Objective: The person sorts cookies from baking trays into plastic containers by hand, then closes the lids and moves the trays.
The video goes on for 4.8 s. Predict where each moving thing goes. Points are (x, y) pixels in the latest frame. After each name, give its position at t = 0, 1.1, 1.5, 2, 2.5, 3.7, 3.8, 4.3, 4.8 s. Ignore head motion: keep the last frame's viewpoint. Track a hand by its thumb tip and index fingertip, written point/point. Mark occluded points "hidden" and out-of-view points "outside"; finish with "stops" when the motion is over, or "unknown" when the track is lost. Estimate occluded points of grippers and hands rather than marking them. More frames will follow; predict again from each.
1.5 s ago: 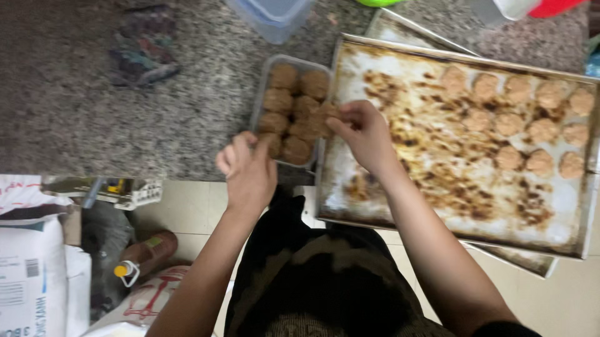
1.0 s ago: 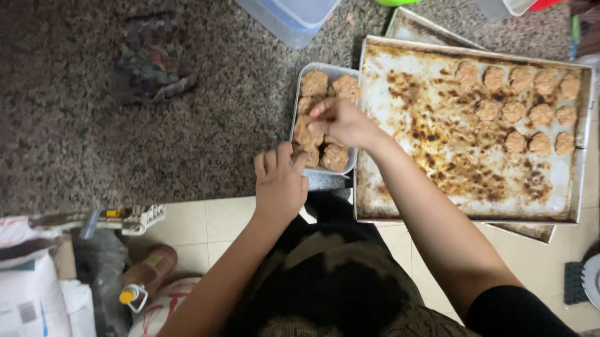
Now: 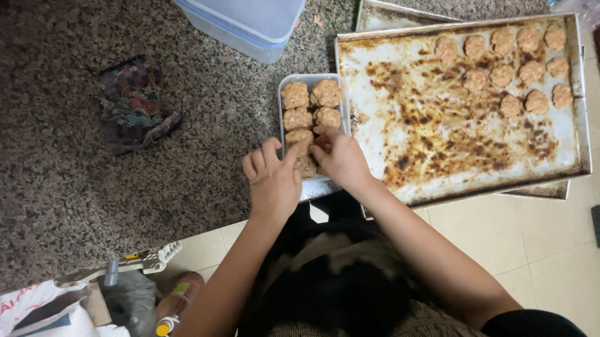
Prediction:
round brown cookie: (474, 80) (474, 80) (474, 80) (474, 80) (494, 80) (379, 80) (334, 88) (297, 93) (304, 94)
left hand: (295, 172)/(297, 146) (292, 164)/(301, 138) (299, 166)/(304, 144) (320, 152)/(323, 125) (440, 135)/(448, 110) (328, 144)/(319, 121) (315, 144)/(307, 118) (306, 150)/(300, 123) (309, 144)/(306, 127)
right hand: (314, 148)/(317, 131) (312, 113)/(319, 104) (306, 120)/(312, 105) (360, 112)/(366, 104) (497, 97)/(504, 85) (395, 81)/(403, 66) (346, 86)/(352, 75) (306, 88)/(312, 81) (315, 104)/(315, 94)

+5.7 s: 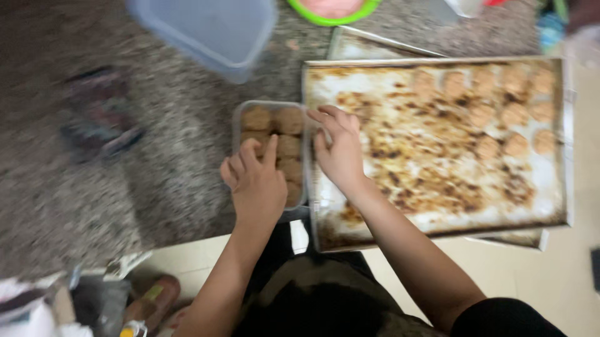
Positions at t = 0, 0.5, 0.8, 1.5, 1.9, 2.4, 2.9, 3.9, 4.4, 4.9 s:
round brown cookie: (487, 147) (493, 143) (481, 144) hidden hidden (328, 133) (281, 120) (285, 111) stops
round brown cookie: (481, 115) (481, 115) (481, 115) (467, 106) (477, 121) (330, 131) (286, 123) (287, 131) (276, 143) (285, 136)
left hand: (275, 172)/(272, 139) (382, 194)/(390, 163) (414, 193)/(422, 161) (418, 195)/(415, 161) (403, 189)/(399, 155) (288, 185)/(276, 153) (258, 183)/(251, 153) (251, 130)/(271, 111) (244, 168)/(255, 149) (262, 176)/(271, 150)
right hand: (324, 135)/(315, 113) (489, 148)/(504, 137) (478, 147)/(495, 139) (475, 118)/(478, 92) (477, 127)/(490, 117) (331, 143)/(344, 121) (282, 129)/(288, 107) (289, 137)/(296, 125) (276, 146)/(277, 129) (295, 147)/(300, 138)

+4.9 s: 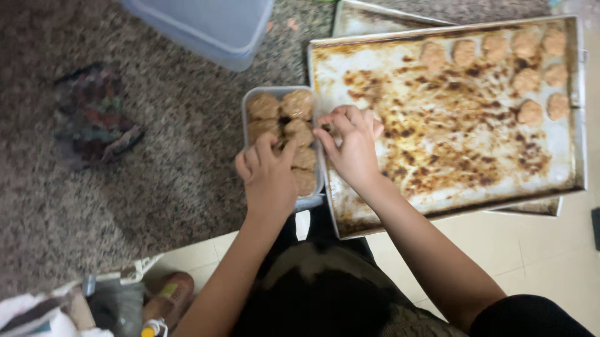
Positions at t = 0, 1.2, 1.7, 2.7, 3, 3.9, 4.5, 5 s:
round brown cookie: (530, 112) (531, 109) (474, 116) (302, 149) (300, 152) (301, 142) stops
left hand: (287, 168)/(294, 141) (477, 178)/(491, 148) (405, 179)/(405, 144) (294, 207)/(296, 189) (293, 202)/(297, 181) (247, 196)/(259, 175) (253, 198)/(264, 176) (335, 183)/(347, 153)
right hand: (317, 135)/(322, 126) (529, 115)/(536, 114) (483, 120)/(488, 106) (311, 151)/(304, 134) (307, 160)/(302, 148) (338, 163)/(334, 151) (334, 175)/(320, 158) (408, 149)/(414, 138)

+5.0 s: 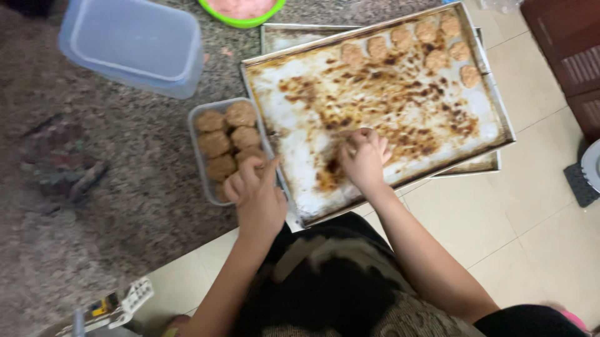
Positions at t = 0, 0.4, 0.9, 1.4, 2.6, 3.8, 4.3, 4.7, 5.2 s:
dark patterned cloth: (62, 161) (62, 161) (62, 161) (62, 161) (62, 161) (62, 161) (58, 168) (136, 216) (101, 245)
round brown cookie: (470, 76) (470, 76) (460, 70) (393, 90) (240, 193) (244, 189) stops
left hand: (273, 190)/(276, 161) (359, 154)/(362, 130) (373, 160)/(370, 132) (318, 182)/(303, 157) (206, 228)/(198, 221) (191, 173)/(171, 158) (71, 167)/(40, 161) (95, 222)/(111, 210) (62, 227)/(79, 223)
right hand: (343, 147)/(346, 137) (451, 99)/(464, 93) (456, 78)/(474, 74) (396, 93)/(404, 83) (215, 210)/(214, 202) (252, 169)/(257, 158) (205, 182)/(201, 166) (120, 227)/(101, 196) (52, 263)/(39, 256)

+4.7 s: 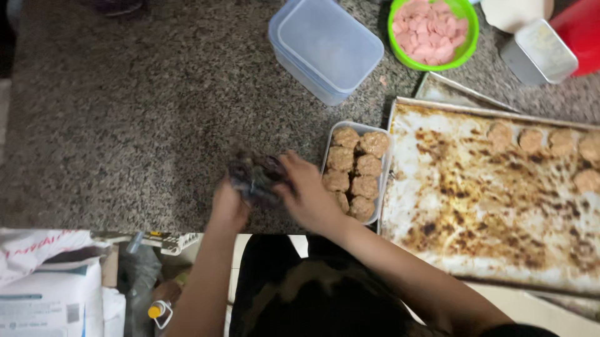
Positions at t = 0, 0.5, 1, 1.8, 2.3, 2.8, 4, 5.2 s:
dark patterned cloth: (257, 178) (216, 187) (249, 152) (236, 124) (229, 133) stops
clear plastic lid: (330, 44) (330, 44) (330, 44) (334, 47) (379, 179) (359, 171) (299, 156) (271, 161)
left hand: (231, 167)/(245, 163) (203, 158)/(215, 161) (240, 111)/(245, 119) (247, 149)/(239, 118) (311, 153)/(313, 133) (337, 163)/(330, 135) (271, 145)/(274, 131) (313, 195)/(305, 185)
right hand: (280, 188)/(283, 157) (206, 187)/(200, 177) (233, 157)/(253, 117) (365, 84)/(362, 91) (432, 144)/(423, 145) (393, 126)/(395, 125) (355, 161)/(354, 158) (484, 137)/(510, 132)

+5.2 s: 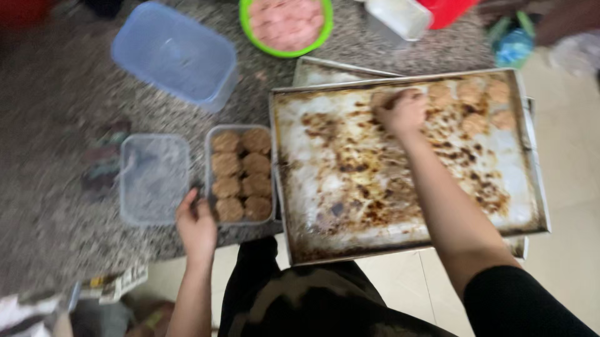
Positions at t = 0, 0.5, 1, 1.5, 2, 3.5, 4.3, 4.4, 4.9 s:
round brown cookie: (382, 101) (314, 122) (257, 149) (252, 149) (269, 143) stops
round brown cookie: (427, 101) (427, 101) (427, 101) (427, 101) (427, 101) (261, 170) (274, 166) stops
left hand: (203, 202)/(196, 193) (215, 183)/(213, 174) (210, 188)/(208, 177) (208, 186)/(206, 174) (266, 178)/(255, 153) (214, 203)/(201, 185) (315, 190)/(311, 165) (341, 189)/(339, 167) (406, 201)/(397, 177)
right hand: (378, 107)/(403, 96) (314, 128)/(323, 115) (258, 153)/(259, 139) (244, 160)/(244, 149) (398, 127)/(404, 122) (260, 175)/(257, 167) (419, 179)/(424, 174) (452, 171)/(458, 170) (491, 139)/(493, 111)

